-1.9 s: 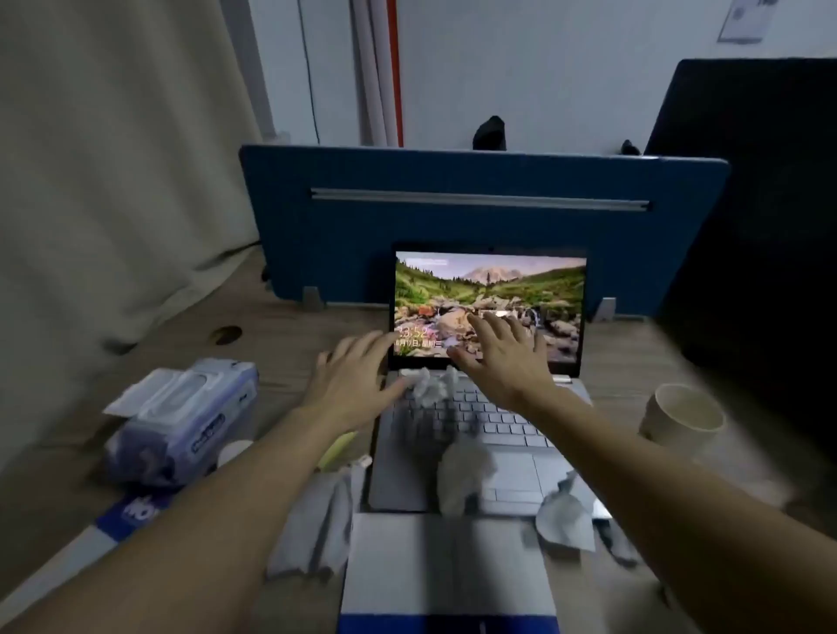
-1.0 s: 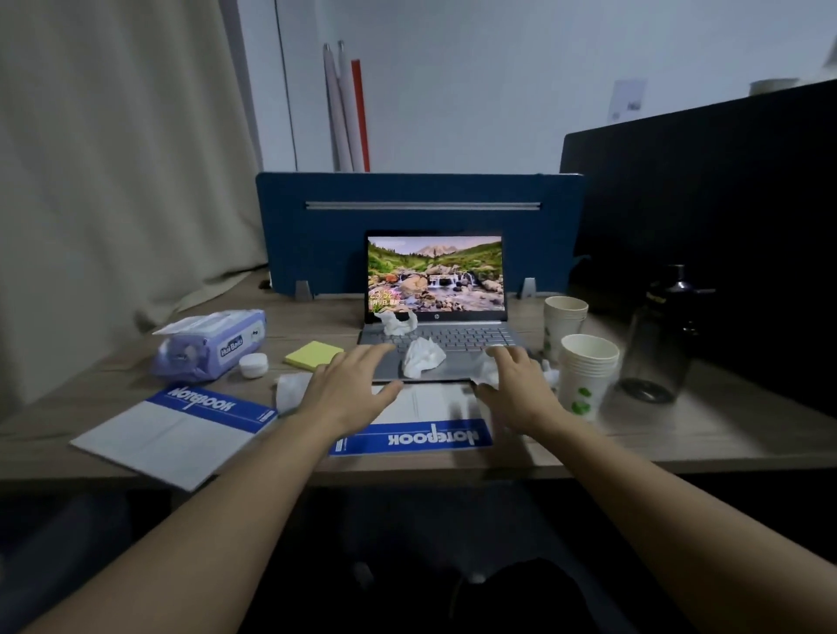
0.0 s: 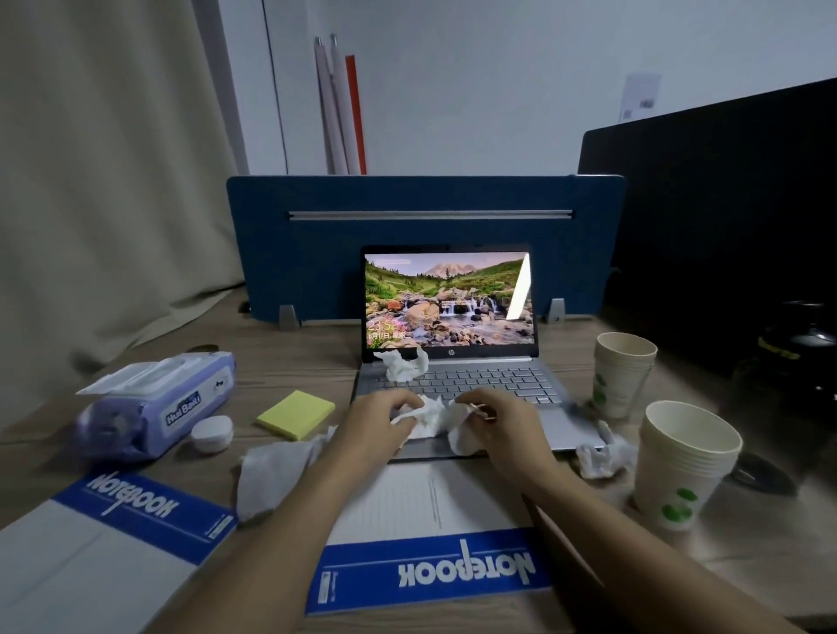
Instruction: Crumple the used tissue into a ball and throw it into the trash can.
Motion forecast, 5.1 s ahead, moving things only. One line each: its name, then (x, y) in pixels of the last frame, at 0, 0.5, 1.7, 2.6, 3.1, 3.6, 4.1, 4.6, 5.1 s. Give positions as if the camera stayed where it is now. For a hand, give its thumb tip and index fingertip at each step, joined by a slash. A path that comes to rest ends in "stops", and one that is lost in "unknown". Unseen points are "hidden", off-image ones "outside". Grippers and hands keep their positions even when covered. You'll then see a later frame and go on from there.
crumpled white tissue wad: (421, 417) (371, 397) (348, 385) (349, 379) (350, 387) (371, 396) (377, 407) (384, 406) (373, 396)
crumpled grayish-white tissue: (605, 455) (605, 455) (605, 455) (605, 455) (605, 455) (605, 455) (556, 444) (473, 425) (395, 401)
left hand: (412, 416)/(422, 404) (385, 402)/(381, 369) (330, 387)/(342, 372) (351, 391)/(348, 363) (363, 390)/(356, 364) (372, 403)/(366, 371) (378, 411)/(372, 380) (383, 413)/(378, 379) (384, 393)/(372, 366)
right hand: (471, 413)/(457, 397) (410, 407)/(387, 386) (414, 359)/(400, 348) (394, 385)/(371, 366) (393, 393)/(366, 380) (510, 413)/(504, 397) (557, 459)/(549, 433) (474, 409)/(471, 392) (388, 384)/(397, 382)

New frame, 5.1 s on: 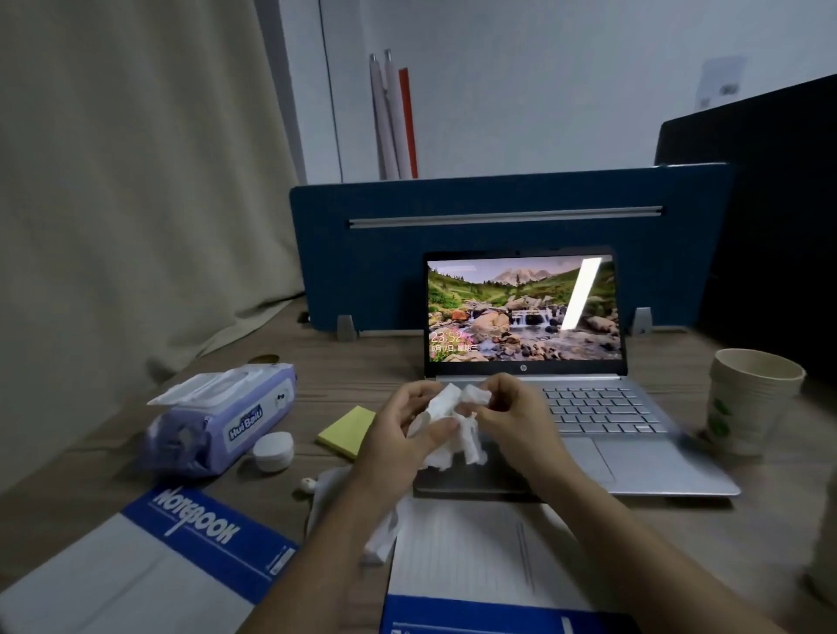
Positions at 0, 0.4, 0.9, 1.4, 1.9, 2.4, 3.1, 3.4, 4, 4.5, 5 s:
crumpled white tissue wad: (445, 418) (458, 420) (447, 423) (455, 427) (451, 422) (442, 428) (445, 422) (450, 418) (494, 428) outside outside
flat white tissue: (348, 512) (348, 512) (348, 512) (348, 512) (348, 512) (348, 512) (396, 448) (433, 444) hidden hidden hidden
left hand: (459, 415)/(443, 383) (463, 422)/(441, 374) (468, 435)/(446, 389) (475, 439)/(448, 388) (464, 429)/(444, 387) (378, 466)/(376, 434) (395, 419)/(400, 420) (408, 412)/(441, 402) (477, 439)/(491, 402) outside outside
right hand: (460, 404)/(471, 402) (469, 420)/(461, 404) (467, 410)/(457, 404) (463, 420)/(463, 409) (460, 417)/(451, 404) (451, 425)/(449, 407) (455, 418)/(463, 396) (472, 402)/(483, 399) (521, 428)/(515, 408) outside outside

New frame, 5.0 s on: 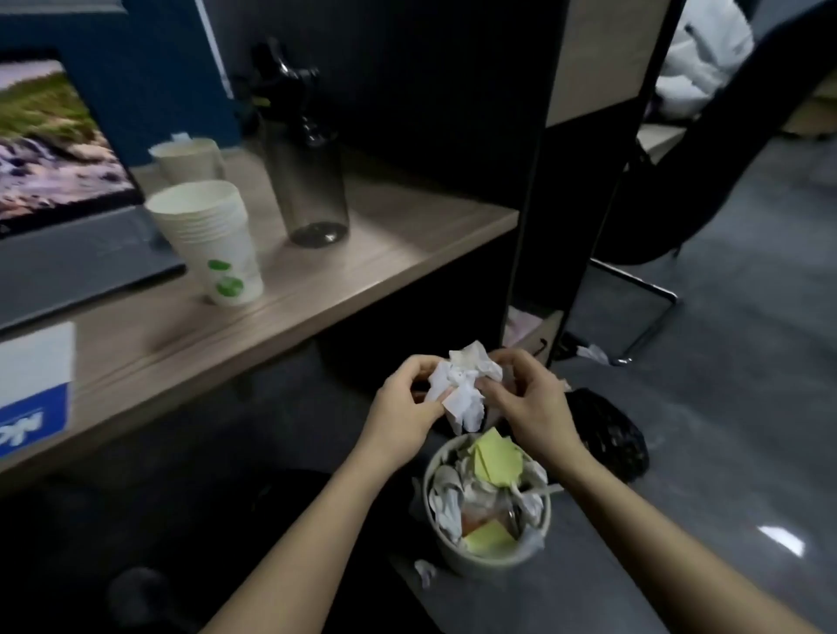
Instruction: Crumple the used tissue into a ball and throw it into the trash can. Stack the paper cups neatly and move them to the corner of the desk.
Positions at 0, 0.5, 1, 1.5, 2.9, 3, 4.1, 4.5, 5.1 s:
crumpled white tissue wad: (464, 384) (484, 476) (481, 507) (481, 507) hidden hidden hidden hidden hidden
stack of white paper cups: (212, 243) (212, 243) (212, 243) (212, 243) (206, 214) (207, 212) (165, 116) (181, 156) (187, 164)
left hand: (458, 388)/(454, 369) (475, 467)/(471, 453) (470, 486)/(473, 445) (412, 424)/(413, 390) (206, 252)/(180, 211) (212, 249)/(185, 210) (158, 165)/(141, 118) (162, 186)/(143, 141) (158, 226)/(152, 187)
right hand: (479, 380)/(484, 369) (492, 469)/(496, 458) (503, 471)/(505, 454) (450, 423)/(451, 404) (228, 244)/(229, 202) (226, 241)/(225, 203) (174, 142)/(191, 110) (193, 170)/(216, 131) (208, 218)/(238, 183)

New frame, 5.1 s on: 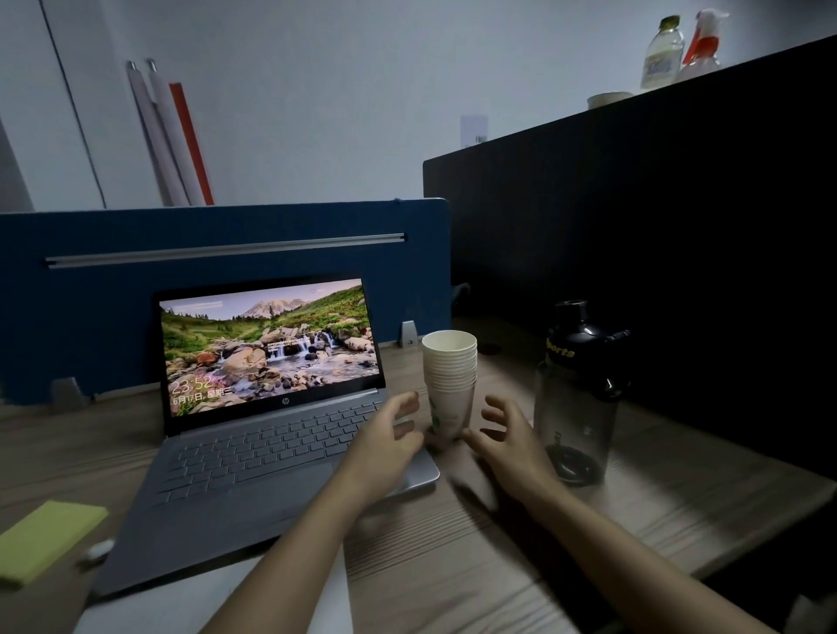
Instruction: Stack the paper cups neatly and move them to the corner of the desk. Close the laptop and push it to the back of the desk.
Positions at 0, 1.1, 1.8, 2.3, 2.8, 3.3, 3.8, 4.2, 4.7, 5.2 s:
stack of white paper cups: (450, 374) (450, 374) (444, 364) (412, 342) (407, 335) stops
stack of white paper cups: (450, 409) (450, 409) (446, 394) (415, 369) (409, 360) stops
dark translucent water bottle: (579, 393) (568, 393) (505, 355) (466, 333) (454, 325) stops
left hand: (418, 432)/(417, 392) (443, 486)/(453, 444) (481, 455)/(474, 412) (464, 407)/(447, 378) (449, 396)/(437, 373) (310, 431)/(300, 404) (184, 485)/(181, 452) (194, 467)/(192, 434) (174, 453)/(168, 420) (134, 443)/(142, 417)
right hand: (460, 429)/(484, 392) (562, 453)/(593, 430) (507, 406)/(528, 387) (470, 379)/(488, 365) (459, 369)/(476, 355) (425, 397)/(434, 402) (374, 426)/(390, 408) (321, 412)/(338, 383) (245, 304)/(262, 265) (247, 308)/(267, 266)

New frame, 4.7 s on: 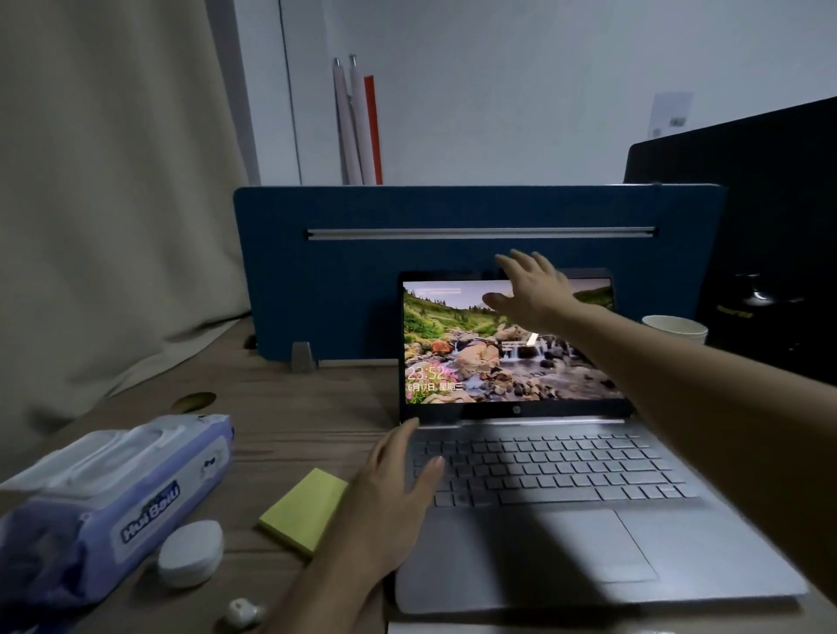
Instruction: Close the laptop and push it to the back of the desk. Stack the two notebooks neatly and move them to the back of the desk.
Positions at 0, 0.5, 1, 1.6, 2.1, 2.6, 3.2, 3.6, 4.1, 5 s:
silver HP laptop: (517, 422) (518, 420) (565, 471) (565, 504) (549, 471) (506, 403) (507, 400) (511, 410) stops
blue and white notebook: (523, 627) (523, 627) (523, 627) (523, 627) (523, 627) (523, 627) (523, 627) (523, 627) outside outside
left hand: (438, 453)/(418, 410) (418, 438)/(394, 402) (364, 420)/(375, 382) (407, 451)/(455, 472) (425, 456)/(429, 437) (427, 455)/(421, 429) (428, 457)/(423, 437) (442, 515)/(438, 479) outside/(453, 622) outside/(392, 599)
right hand: (483, 294)/(498, 252) (494, 299)/(514, 253) (571, 407)/(576, 349) (612, 607)/(584, 516) (580, 544)/(560, 497) (529, 448)/(515, 420) (529, 436)/(527, 430) (574, 509)/(561, 516) outside outside

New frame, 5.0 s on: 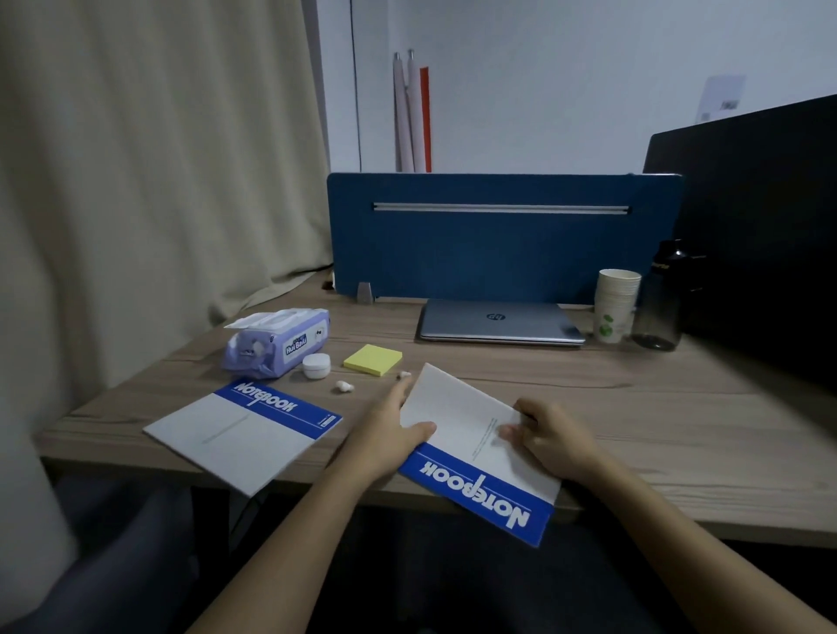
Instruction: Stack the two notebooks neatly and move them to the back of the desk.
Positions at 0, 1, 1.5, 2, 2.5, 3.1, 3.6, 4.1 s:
blue and white notebook: (473, 451) (412, 369) (342, 389) (279, 438) (281, 464) (379, 349) (468, 349) (408, 304)
blue and white notebook: (243, 431) (243, 431) (243, 431) (243, 431) (243, 447) (372, 331) (470, 337) (408, 294)
left hand: (434, 419)/(416, 374) (388, 384)/(371, 361) (299, 380)/(301, 363) (231, 430)/(220, 409) (219, 460)/(189, 426) (341, 350)/(327, 342) (453, 371)/(443, 349) (387, 305)/(371, 297)
right hand: (497, 425)/(509, 428) (455, 367)/(473, 364) (370, 366)/(368, 359) (289, 414)/(292, 413) (291, 429)/(297, 416) (424, 320)/(420, 319) (501, 369)/(500, 346) (418, 347)/(444, 296)

